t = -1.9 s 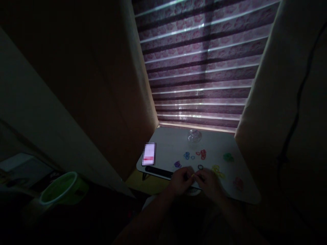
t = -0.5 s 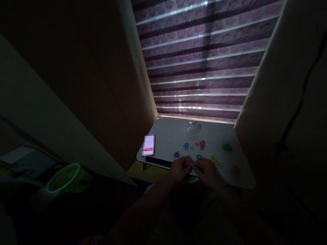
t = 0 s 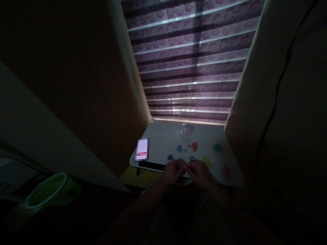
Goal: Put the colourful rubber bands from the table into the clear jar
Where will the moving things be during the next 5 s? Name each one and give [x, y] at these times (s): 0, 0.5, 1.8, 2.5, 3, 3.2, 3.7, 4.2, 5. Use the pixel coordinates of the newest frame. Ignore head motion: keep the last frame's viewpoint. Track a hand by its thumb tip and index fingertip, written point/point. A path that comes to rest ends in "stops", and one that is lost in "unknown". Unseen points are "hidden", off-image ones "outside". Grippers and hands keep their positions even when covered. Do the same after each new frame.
clear plastic jar: [187, 130] [187, 130] [187, 130] [187, 130] [187, 130] [187, 130] [187, 130] [189, 128] [184, 206]
small clear jar lid: [187, 125] [187, 125] [187, 125] [187, 125] [187, 125] [187, 125] [187, 125] [186, 139] [183, 201]
single yellow-green rubber band: [185, 167] [186, 168] [193, 165] hidden hidden hidden hidden hidden hidden
left hand: [185, 168]/[183, 169] [186, 169]/[185, 169] [185, 168]/[183, 169] [185, 168]/[183, 170] [185, 169]/[183, 171] [184, 167]/[182, 169] [183, 127]/[178, 119] [188, 132]/[189, 125] outside/[197, 197]
right hand: [186, 167]/[187, 171] [188, 168]/[188, 171] [195, 164]/[193, 165] [213, 152]/[213, 154] [205, 169]/[206, 174] [201, 173]/[204, 180] [200, 175]/[203, 181] [203, 175]/[202, 178] [191, 211]/[183, 187]

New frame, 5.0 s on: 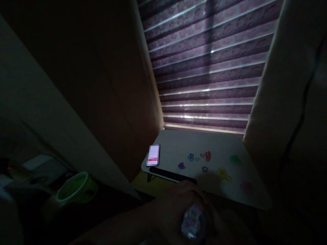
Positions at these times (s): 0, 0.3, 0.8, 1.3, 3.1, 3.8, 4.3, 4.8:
clear plastic jar: [195, 223] [181, 226] [186, 219] [184, 214] hidden hidden [179, 197] [172, 200]
small clear jar lid: [193, 216] [173, 219] [169, 207] [166, 200] [172, 157] [174, 144] [176, 147] [176, 147]
left hand: outside/[208, 215] outside/[189, 215] [174, 220]/[180, 201] [167, 203]/[172, 191] [175, 165]/[170, 154] [176, 146]/[173, 141] [170, 214]/[176, 182] [171, 217]/[170, 187]
right hand: [202, 231]/[194, 201] outside/[182, 197] [182, 234]/[183, 193] [181, 226]/[181, 190] unknown

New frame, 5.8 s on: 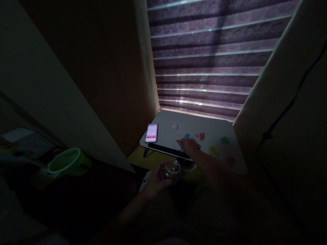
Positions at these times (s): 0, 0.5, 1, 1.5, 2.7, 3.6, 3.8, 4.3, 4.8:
clear plastic jar: [170, 171] [174, 170] [174, 170] [184, 160] [191, 168] [193, 170] [192, 169] [191, 167] [190, 166]
bunch of purple rubber bands: [181, 146] [183, 145] [186, 144] [190, 144] hidden hidden [198, 156] [198, 154] [199, 157]
left hand: [171, 182]/[168, 162] [175, 180]/[173, 161] [176, 179]/[173, 162] [190, 166]/[180, 154] [197, 182]/[189, 158] [197, 191]/[187, 156] [197, 188]/[187, 156] [196, 185]/[187, 155] [196, 183]/[186, 154]
right hand: [177, 141]/[182, 144] [181, 149]/[182, 146] [183, 148]/[184, 149] [185, 136]/[184, 143] unknown

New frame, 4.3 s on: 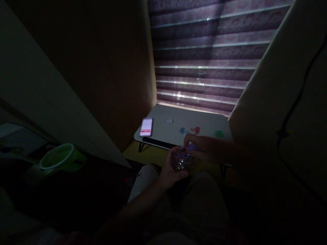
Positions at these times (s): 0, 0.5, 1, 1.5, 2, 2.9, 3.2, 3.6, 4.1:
bunch of purple rubber bands: [191, 146] [192, 149] [192, 151] [190, 150] [187, 152] [191, 153] [189, 153] [186, 151] [183, 153]
right hand: [189, 152]/[186, 150] [193, 153]/[184, 156] [195, 159]/[186, 153] [188, 154]/[190, 158] [188, 151]/[188, 158] [193, 160]/[187, 159] [196, 154]/[189, 150] [189, 150]/[183, 150] [186, 154]/[182, 155]

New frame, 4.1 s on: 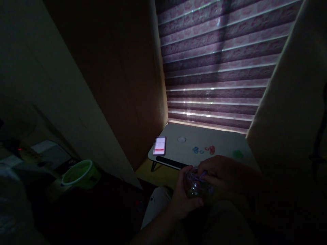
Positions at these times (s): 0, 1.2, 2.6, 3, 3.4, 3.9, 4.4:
clear plastic jar: [197, 184] [197, 181] [203, 183] [201, 184] [204, 183] [202, 183] [207, 182]
bunch of purple rubber bands: [200, 176] [198, 174] [202, 186] [200, 186] [203, 185] [201, 184] [206, 185]
bunch of pink rubber bands: hidden hidden hidden [250, 177] [249, 175] [249, 167] [219, 165]
left hand: [203, 207]/[192, 168] [204, 203]/[192, 166] [208, 201]/[198, 169] [206, 202]/[197, 171] [209, 200]/[200, 171] [207, 198]/[199, 172] [215, 197]/[204, 172]
right hand: [203, 177]/[199, 178] [199, 170]/[199, 172] unknown

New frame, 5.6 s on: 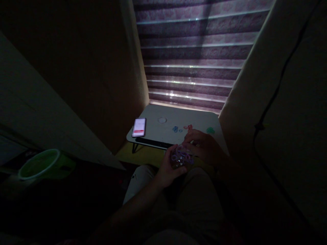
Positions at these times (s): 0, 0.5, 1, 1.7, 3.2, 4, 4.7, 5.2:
clear plastic jar: [182, 157] [182, 157] [182, 157] [180, 159] [175, 159] [176, 158] [183, 156] [182, 156]
bunch of purple rubber bands: [180, 159] [181, 159] [180, 159] [180, 161] [174, 161] [176, 160] [181, 158] [181, 158]
bunch of pink rubber bands: [187, 149] [185, 153] [184, 153] [181, 154] [175, 156] [177, 156] [182, 155] [181, 154]
left hand: [186, 170]/[179, 146] [186, 171]/[179, 147] [186, 171]/[178, 147] [182, 177]/[176, 146] [175, 172]/[170, 148] [179, 170]/[173, 149] [189, 165]/[180, 148] [187, 165]/[180, 146]
right hand: [185, 144]/[184, 147] [185, 142]/[183, 145] [185, 141]/[184, 140] [188, 146]/[189, 147] [195, 140]/[195, 141] [197, 136]/[200, 143] [177, 130]/[187, 140] [172, 131]/[185, 141]

